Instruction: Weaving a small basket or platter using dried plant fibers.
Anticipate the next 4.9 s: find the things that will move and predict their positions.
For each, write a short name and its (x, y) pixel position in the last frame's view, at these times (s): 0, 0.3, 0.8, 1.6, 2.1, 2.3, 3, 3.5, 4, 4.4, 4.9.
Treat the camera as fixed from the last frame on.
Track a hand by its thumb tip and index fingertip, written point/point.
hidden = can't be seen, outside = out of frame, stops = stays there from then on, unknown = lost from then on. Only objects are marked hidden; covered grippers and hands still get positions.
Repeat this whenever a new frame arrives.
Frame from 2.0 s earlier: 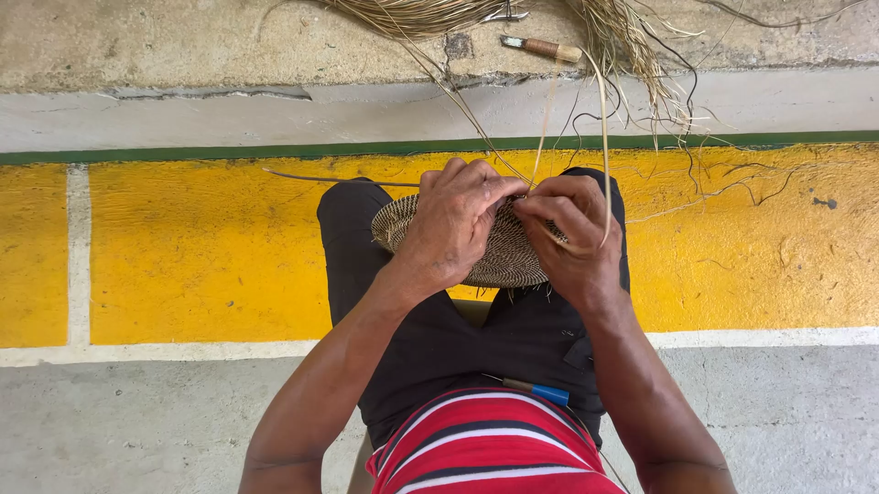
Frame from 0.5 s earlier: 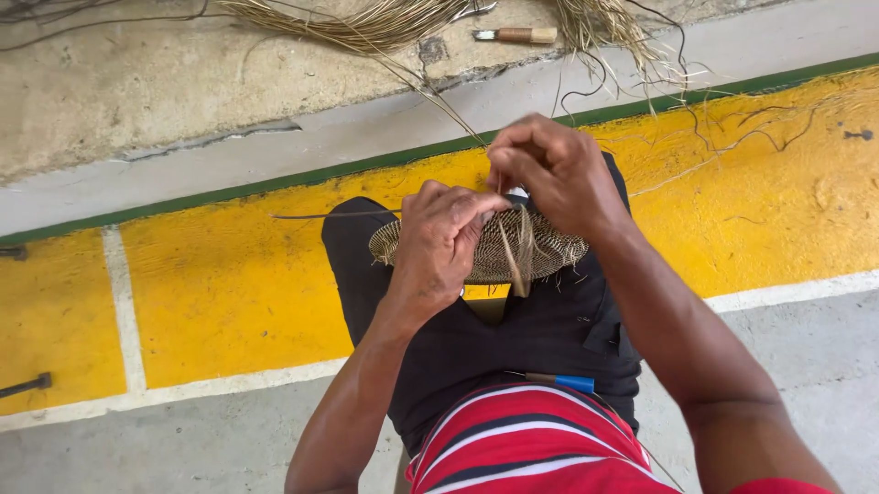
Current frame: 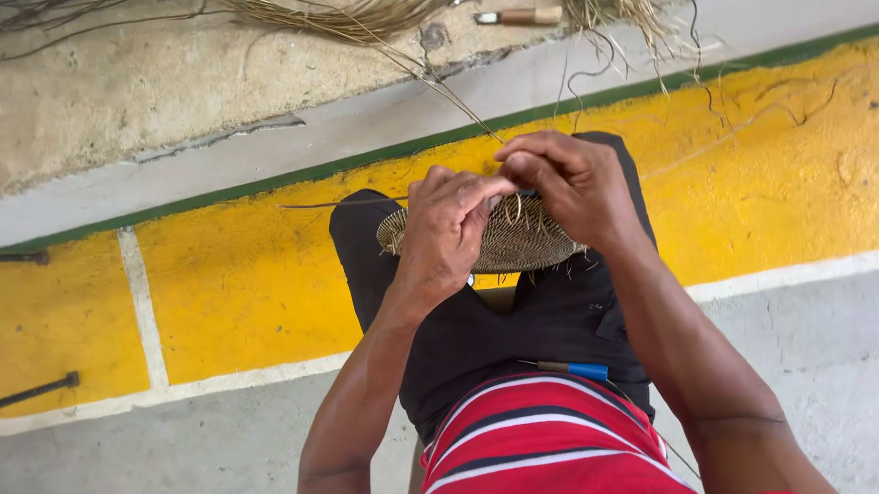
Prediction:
round woven fiber platter: (483, 236) (491, 236) (492, 237) (490, 245) (482, 250) (480, 249) (478, 252) (488, 275) (487, 279) (484, 284) (472, 288)
long pale weaving fiber strand: (514, 210) (510, 149) (530, 156) (578, 170) (569, 25) (557, 22) (519, 171) (530, 391) (591, 301) (552, 374) (568, 365)
left hand: (493, 203)/(512, 187) (501, 202)/(514, 191) (497, 188)/(499, 180) (495, 191)/(505, 195) (485, 211)/(506, 192) (489, 211)/(507, 190) (487, 222)/(502, 194) (494, 274)/(516, 244) (494, 282)/(516, 252) (509, 320)/(468, 300) (505, 322)/(463, 316)
right hand: (507, 168)/(495, 153) (493, 23)/(480, 44) unknown

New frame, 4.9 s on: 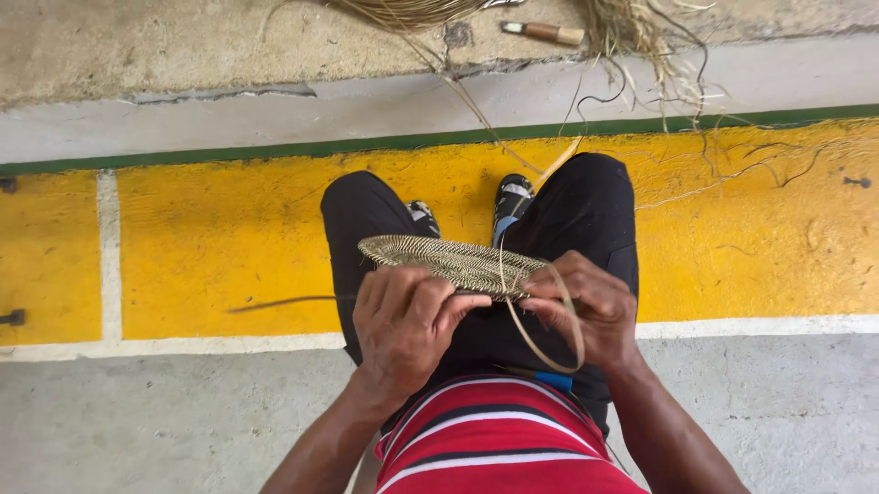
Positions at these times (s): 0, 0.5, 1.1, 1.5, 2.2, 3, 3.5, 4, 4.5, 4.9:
round woven fiber platter: (460, 268) (459, 236) (460, 237) (467, 231) (468, 235) (474, 232) (470, 231) (467, 233) (464, 237) (460, 239)
long pale weaving fiber strand: (543, 357) (604, 171) (576, 275) (571, 278) (553, 197) (573, 117) (674, 152) (667, 132) (683, 220) (657, 235)
left hand: (488, 305)/(447, 292) (494, 210)/(500, 197) (490, 216)/(524, 195) (493, 210)/(523, 192) (497, 211)/(527, 194) (500, 190)/(515, 182) (495, 189)/(510, 179) (499, 198)/(508, 182) (493, 204)/(507, 180) (490, 208)/(511, 184)
right hand: (524, 306)/(530, 294) (539, 159)/(532, 151) (561, 220)/(547, 221) (517, 147)/(511, 154) (527, 113)/(524, 128) (708, 63)/(756, 47) (551, 203)/(563, 198) (550, 192)/(554, 195) (513, 206)/(522, 194) (519, 214)/(520, 205)

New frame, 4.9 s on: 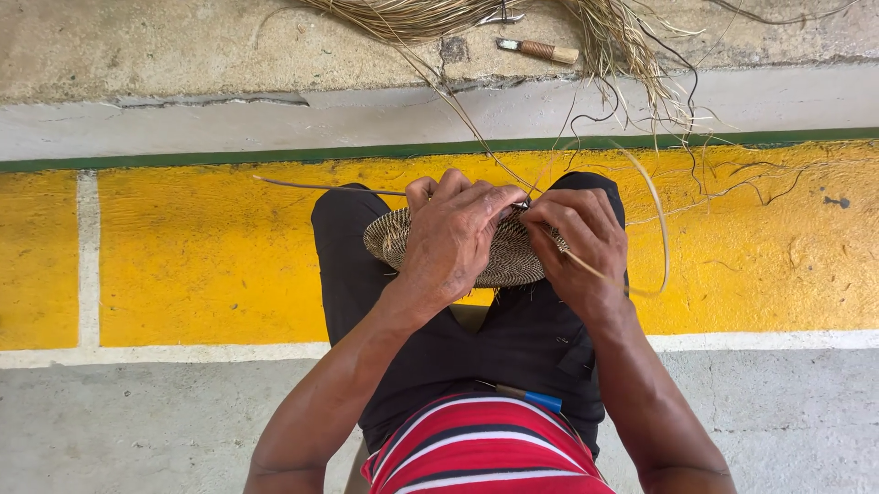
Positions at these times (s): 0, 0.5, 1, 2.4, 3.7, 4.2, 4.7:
round woven fiber platter: (470, 246) (482, 261) (480, 258) (471, 272) (462, 241) (457, 234) (461, 240)
long pale weaving fiber strand: (665, 247) (542, 367) (582, 326) (533, 296) (590, 210) (556, 176) (522, 142)
left hand: (501, 216)/(523, 192) (498, 262)/(526, 235) (501, 259)/(529, 234) (486, 269)/(486, 253) (494, 209)/(494, 205) (493, 205)/(494, 198) (499, 195)/(497, 184)
right hand: (528, 223)/(531, 213) (547, 231)/(545, 223) (543, 118)/(540, 126) (536, 277)/(537, 265) (526, 151)/(523, 160) unknown

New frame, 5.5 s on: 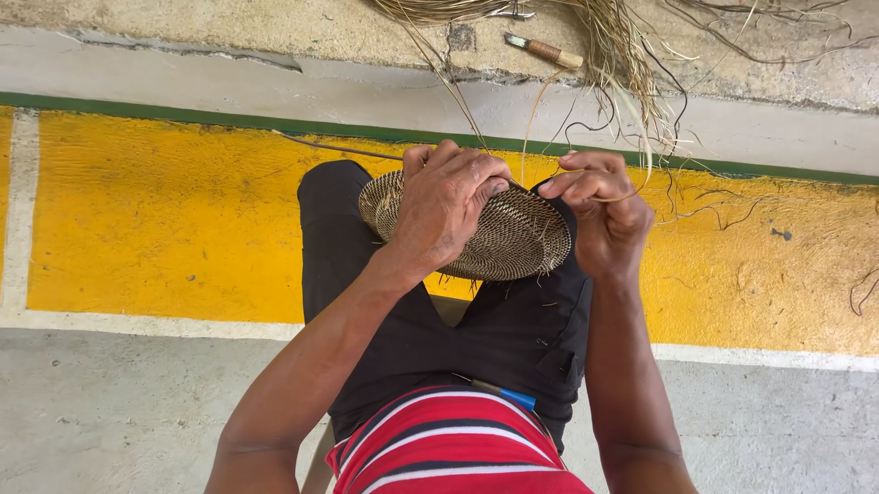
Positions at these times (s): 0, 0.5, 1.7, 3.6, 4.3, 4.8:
round woven fiber platter: (466, 226) (464, 248) (456, 228) (453, 217) stops
long pale weaving fiber strand: (635, 123) (518, 296) (536, 321) (529, 137) (682, 144) (525, 303)
left hand: (506, 189)/(506, 178) (494, 232)/(495, 219) (496, 211)/(526, 196) (499, 176)/(517, 175) (498, 179)/(522, 166) (497, 190)/(523, 175)
right hand: (565, 199)/(570, 197) (540, 211)/(532, 201) (547, 183)/(538, 169) (861, 133)/outside (543, 186)/(552, 183) (528, 171)/(523, 153)

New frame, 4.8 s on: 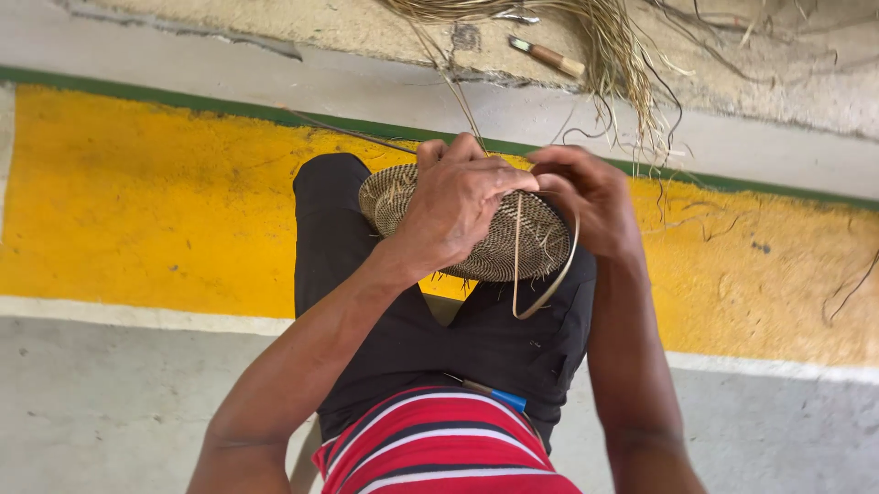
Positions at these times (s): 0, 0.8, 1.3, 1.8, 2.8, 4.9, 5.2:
round woven fiber platter: (467, 224) (480, 230) (484, 229) (476, 231) (471, 230) (486, 231) (480, 229)
long pale weaving fiber strand: (529, 310) (538, 266) (552, 207) (567, 147) (578, 210) (557, 160) (645, 217)
left hand: (509, 197)/(537, 183) (514, 212)/(541, 201) (509, 206)/(536, 203) (508, 197)/(524, 193) (497, 205)/(523, 185) stops

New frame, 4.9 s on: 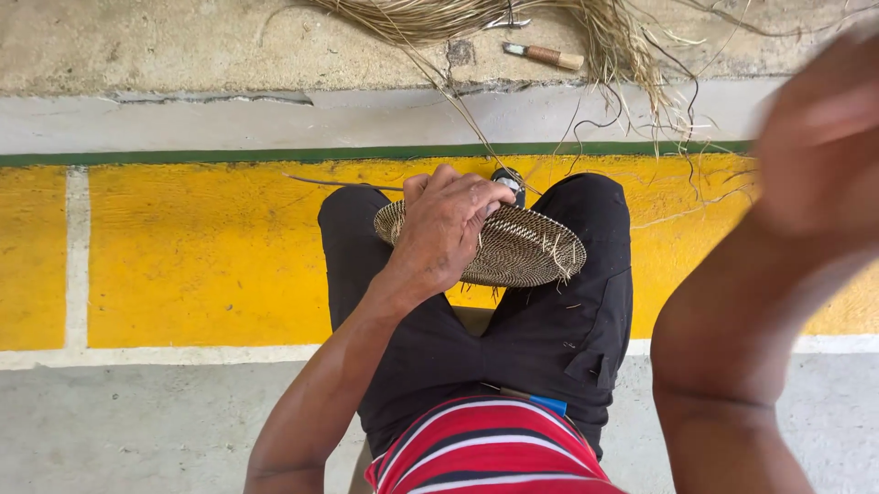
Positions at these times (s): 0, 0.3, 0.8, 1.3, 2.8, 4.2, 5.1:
long pale weaving fiber strand: (538, 165) (633, 209) (563, 270) (510, 297) hidden (581, 98) (555, 311)
right hand: (878, 101)/(846, 101) (536, 213)/(550, 199) (514, 221)/(513, 212) (518, 166)/(515, 161) unknown

